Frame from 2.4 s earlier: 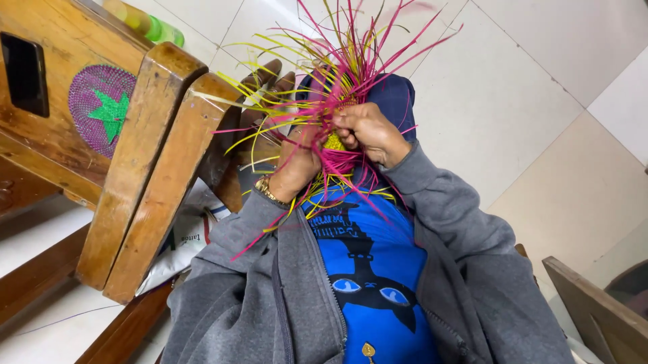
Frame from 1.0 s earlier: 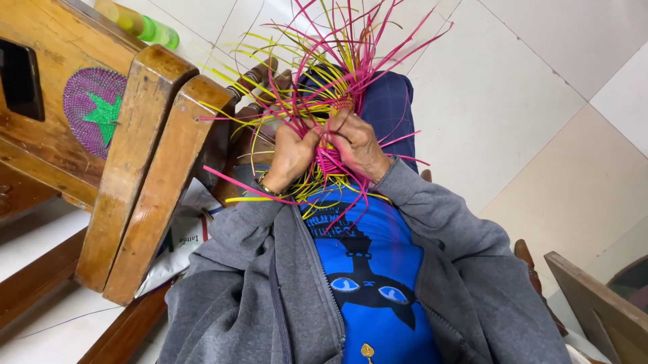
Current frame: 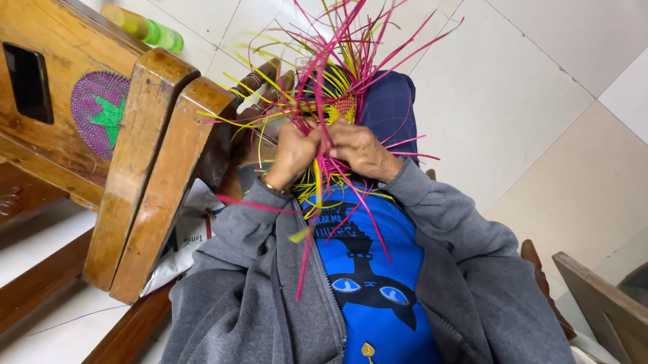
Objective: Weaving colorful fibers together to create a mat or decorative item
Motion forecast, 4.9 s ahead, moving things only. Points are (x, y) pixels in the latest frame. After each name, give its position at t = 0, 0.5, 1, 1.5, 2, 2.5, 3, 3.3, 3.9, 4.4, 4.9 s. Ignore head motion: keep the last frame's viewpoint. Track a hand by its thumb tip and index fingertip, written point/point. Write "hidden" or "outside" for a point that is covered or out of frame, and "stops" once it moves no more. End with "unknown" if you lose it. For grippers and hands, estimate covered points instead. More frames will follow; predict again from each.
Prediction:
left hand: (322, 126)/(324, 135) (306, 133)/(312, 136) (305, 135)/(312, 140) (303, 139)/(307, 140) (310, 135)/(310, 134) (308, 135)/(311, 132) (305, 136)/(309, 133) (308, 134)/(313, 134) (313, 136)/(314, 133) (317, 133)/(317, 134) (312, 135)/(314, 129)
right hand: (326, 145)/(321, 153) (319, 140)/(305, 129) (309, 130)/(302, 129) (303, 138)/(297, 136) (305, 133)/(301, 131) (310, 132)/(311, 130) (307, 142)/(305, 142) (318, 127)/(307, 126) (311, 134)/(310, 129) (313, 128)/(310, 126) (315, 128)/(311, 129)

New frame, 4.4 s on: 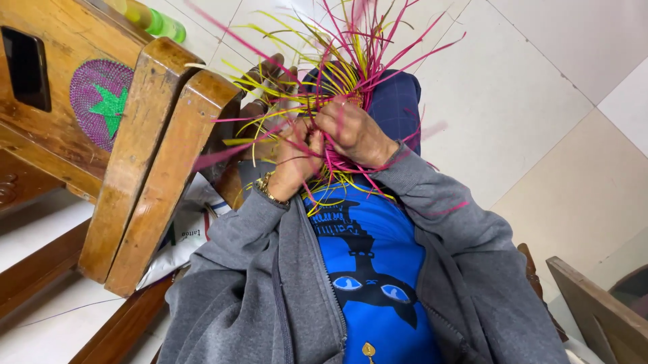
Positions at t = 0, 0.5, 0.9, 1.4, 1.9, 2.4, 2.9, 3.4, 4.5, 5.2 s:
left hand: (322, 130)/(321, 130) (317, 132)/(319, 125) (321, 130)/(323, 132) (324, 127)/(323, 129) (323, 128)/(326, 129) (337, 115)/(329, 127) (329, 124)/(326, 121) (332, 128)/(329, 120) (331, 122)/(336, 109) (331, 120)/(340, 112)
right hand: (319, 124)/(316, 122) (322, 125)/(317, 125) (337, 127)/(329, 124) (327, 128)/(326, 122) (331, 121)/(326, 122) (309, 187)/(309, 145) (306, 158)/(302, 151) (323, 173)/(318, 166) (340, 117)/(336, 118) (337, 120)/(334, 117)

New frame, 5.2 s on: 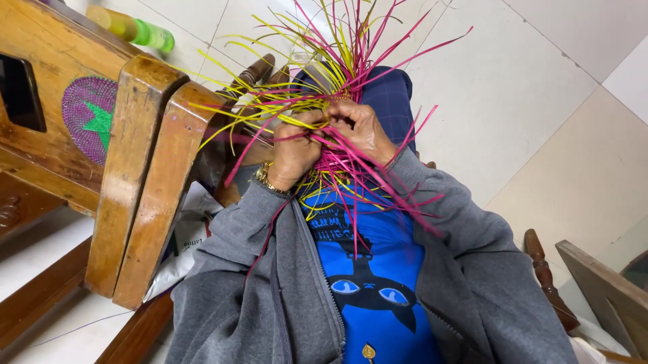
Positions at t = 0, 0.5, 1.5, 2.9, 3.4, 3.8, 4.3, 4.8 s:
left hand: (320, 124)/(328, 115) (320, 110)/(313, 112) (310, 124)/(310, 126) (313, 123)/(316, 123) (317, 127)/(323, 131) (316, 128)/(322, 131) (319, 118)/(321, 123) (310, 119)/(312, 124)
right hand: (325, 123)/(322, 120) (291, 138)/(286, 142) (315, 130)/(312, 127) (317, 121)/(318, 115) (322, 106)/(320, 105) (317, 104)/(316, 108) (319, 128)/(318, 129) (324, 151)/(318, 165)

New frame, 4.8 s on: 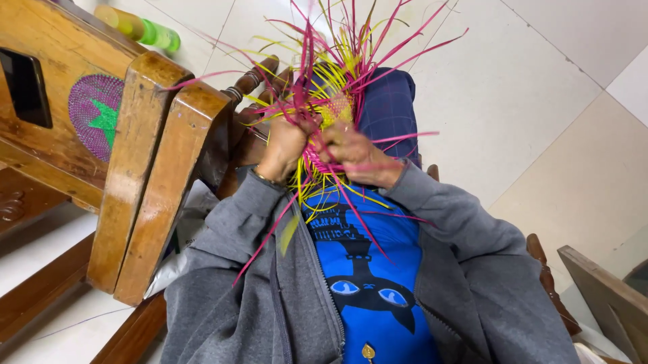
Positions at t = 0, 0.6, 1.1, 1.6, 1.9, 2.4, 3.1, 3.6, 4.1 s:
left hand: (315, 119)/(316, 124) (294, 131)/(299, 136) (295, 128)/(291, 135) (293, 136)/(293, 141) (296, 137)/(299, 143) (301, 141)/(307, 138) (307, 138)/(307, 135) (304, 135)/(305, 134) (303, 133)/(309, 126)
right hand: (328, 150)/(322, 164) (315, 138)/(314, 130) (318, 140)/(312, 132) (312, 138)/(308, 129) (304, 139)/(301, 133) (304, 140)/(300, 139) (303, 114)/(295, 115) (310, 132)/(310, 127) (309, 128)/(308, 125)

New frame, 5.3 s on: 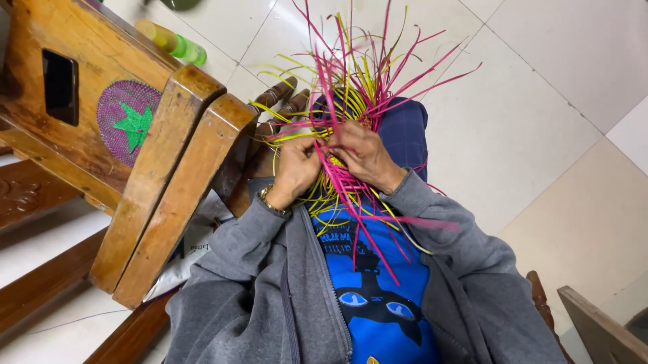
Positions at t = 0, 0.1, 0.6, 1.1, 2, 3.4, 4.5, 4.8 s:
left hand: (325, 148)/(326, 152) (322, 147)/(325, 154) (327, 150)/(333, 147) (331, 154)/(331, 151) (342, 122)/(330, 133) (346, 114)/(336, 126) stops
right hand: (329, 147)/(326, 144) (335, 152)/(327, 153) (336, 140)/(334, 137) (331, 141)/(327, 135) (336, 146)/(340, 125) (329, 146)/(336, 131) stops

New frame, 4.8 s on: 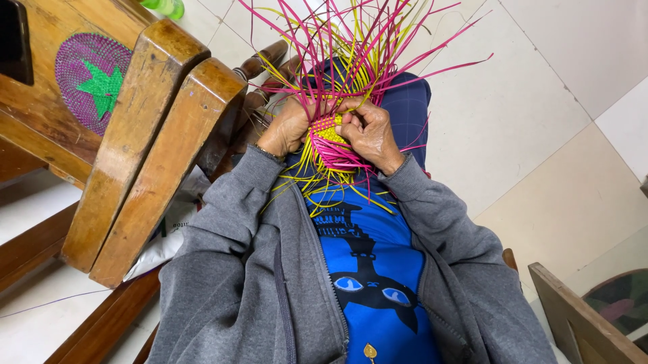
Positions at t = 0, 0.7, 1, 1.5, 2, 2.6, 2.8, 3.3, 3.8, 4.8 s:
left hand: (345, 95)/(333, 105) (345, 94)/(332, 106) (347, 93)/(334, 106) (349, 94)/(337, 107) (344, 88)/(334, 101) (330, 127)/(330, 127) (335, 131)/(339, 125) (339, 122)/(339, 125) (335, 128)/(333, 132) (330, 124)/(333, 127)
right hand: (338, 127)/(338, 112) (339, 128)/(338, 113) (335, 129)/(338, 113) (331, 127)/(335, 112) (324, 126)/(329, 109) (348, 132)/(338, 135) (336, 114)/(335, 104) (330, 110)/(333, 111) (331, 116)/(330, 113) (335, 106)/(333, 101)

